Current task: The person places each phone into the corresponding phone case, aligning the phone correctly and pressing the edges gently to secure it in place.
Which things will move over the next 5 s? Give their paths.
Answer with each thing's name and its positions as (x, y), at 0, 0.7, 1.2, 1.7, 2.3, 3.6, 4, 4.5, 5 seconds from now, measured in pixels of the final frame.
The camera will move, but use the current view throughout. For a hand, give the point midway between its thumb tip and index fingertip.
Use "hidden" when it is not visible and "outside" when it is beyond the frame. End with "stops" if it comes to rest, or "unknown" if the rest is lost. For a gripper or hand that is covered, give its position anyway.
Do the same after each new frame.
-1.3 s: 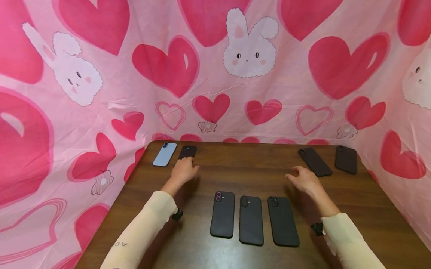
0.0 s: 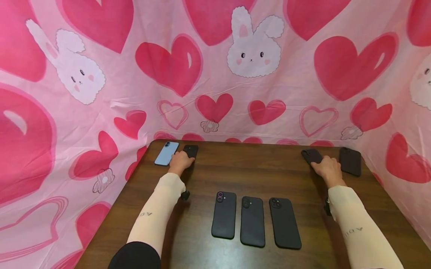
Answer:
black phone: (190, 153) (190, 153) (191, 155) (195, 154) (210, 161) (229, 167) (234, 169) stops
black phone case: (315, 158) (314, 159) (313, 160) (306, 157) (285, 161) (261, 168) (257, 169) (253, 170) (249, 168)
left hand: (187, 158) (187, 159) (186, 153) (192, 153) (207, 161) (228, 168) (232, 169) (235, 170) (237, 167)
right hand: (322, 162) (323, 165) (323, 156) (311, 155) (290, 162) (267, 169) (262, 170) (258, 170) (255, 168)

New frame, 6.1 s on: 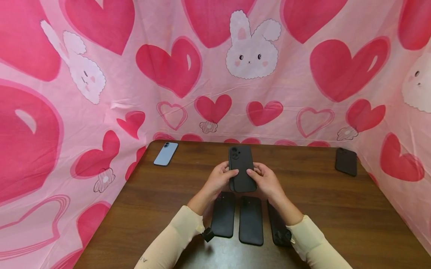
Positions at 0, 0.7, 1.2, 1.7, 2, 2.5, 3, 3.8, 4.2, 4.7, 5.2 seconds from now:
black phone: (238, 169) (239, 168) (240, 167) (243, 174) (242, 182) (246, 179) (243, 180) (244, 184) (244, 184) (240, 177) (244, 175)
black phone case: (242, 169) (240, 168) (241, 167) (245, 173) (245, 180) (247, 176) (243, 179) (244, 184) (244, 184) (240, 178) (244, 175)
left hand: (238, 168) (236, 165) (237, 163) (229, 159) (231, 167) (230, 172) (228, 173) (227, 175) (226, 175) (222, 168) (227, 176)
right hand: (249, 168) (247, 170) (247, 172) (251, 181) (252, 187) (259, 180) (261, 180) (261, 182) (261, 182) (261, 178) (263, 178)

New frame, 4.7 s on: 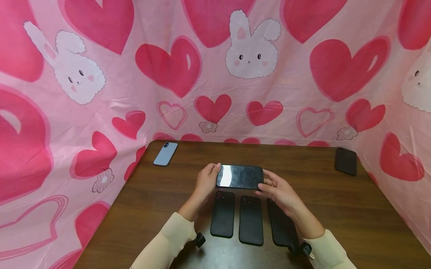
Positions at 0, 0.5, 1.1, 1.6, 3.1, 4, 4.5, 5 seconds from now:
black phone: (240, 177) (244, 175) (242, 181) (245, 197) (223, 178) (212, 182) (211, 182) (207, 185)
black phone case: (240, 178) (244, 175) (242, 180) (245, 197) (223, 178) (212, 182) (211, 182) (207, 185)
left hand: (222, 168) (226, 176) (226, 175) (235, 174) (220, 177) (211, 181) (206, 178) (201, 178)
right hand: (261, 178) (263, 178) (262, 181) (248, 193) (230, 179) (210, 183) (210, 180) (211, 184)

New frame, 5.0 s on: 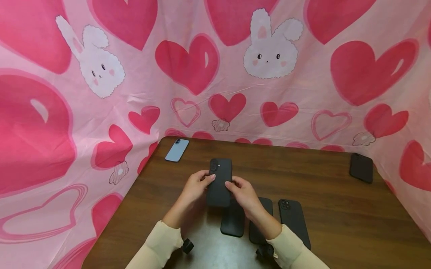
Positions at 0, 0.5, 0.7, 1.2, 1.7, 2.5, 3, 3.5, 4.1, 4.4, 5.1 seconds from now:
black phone: (220, 183) (215, 189) (213, 191) (209, 196) (208, 203) (207, 204) stops
black phone case: (220, 183) (215, 189) (213, 191) (209, 196) (208, 203) (207, 204) stops
left hand: (215, 176) (210, 183) (207, 185) (202, 190) (201, 197) (202, 203) (202, 202) (201, 186) (198, 168) (192, 159) (181, 148)
right hand: (224, 183) (221, 190) (220, 192) (218, 196) (215, 205) (215, 204) (213, 204) (229, 192) (291, 172) (320, 170) (359, 172)

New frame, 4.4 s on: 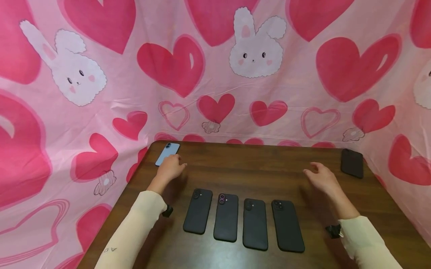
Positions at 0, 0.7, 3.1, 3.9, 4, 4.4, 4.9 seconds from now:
light blue phone: (168, 153) (171, 151) (192, 163) (217, 174) (220, 174) (227, 176) (232, 179)
black phone case: (352, 164) (351, 159) hidden (278, 176) (276, 177) (268, 178) (260, 179)
left hand: (182, 163) (170, 152) (188, 157) (213, 168) (215, 169) (223, 171) (228, 173)
right hand: (311, 168) (349, 168) unknown

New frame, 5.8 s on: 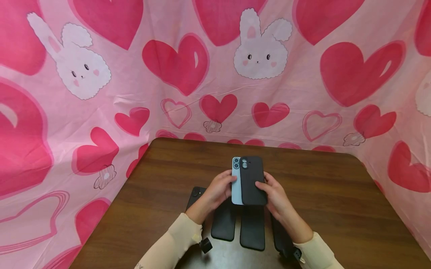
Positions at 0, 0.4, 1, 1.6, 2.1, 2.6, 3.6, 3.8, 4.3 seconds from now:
light blue phone: (238, 180) (240, 181) (247, 181) (246, 180) (245, 172) (245, 184) (249, 186) (249, 186) (245, 179)
black phone case: (253, 181) (250, 181) (248, 181) (246, 180) (245, 172) (245, 184) (249, 186) (249, 186) (245, 179)
left hand: (238, 174) (241, 174) (244, 175) (242, 174) (237, 170) (227, 172) (231, 179) (231, 179) (227, 172)
right hand: (256, 178) (254, 179) (253, 178) (251, 180) (255, 182) (266, 182) (268, 180) (268, 179) (263, 180)

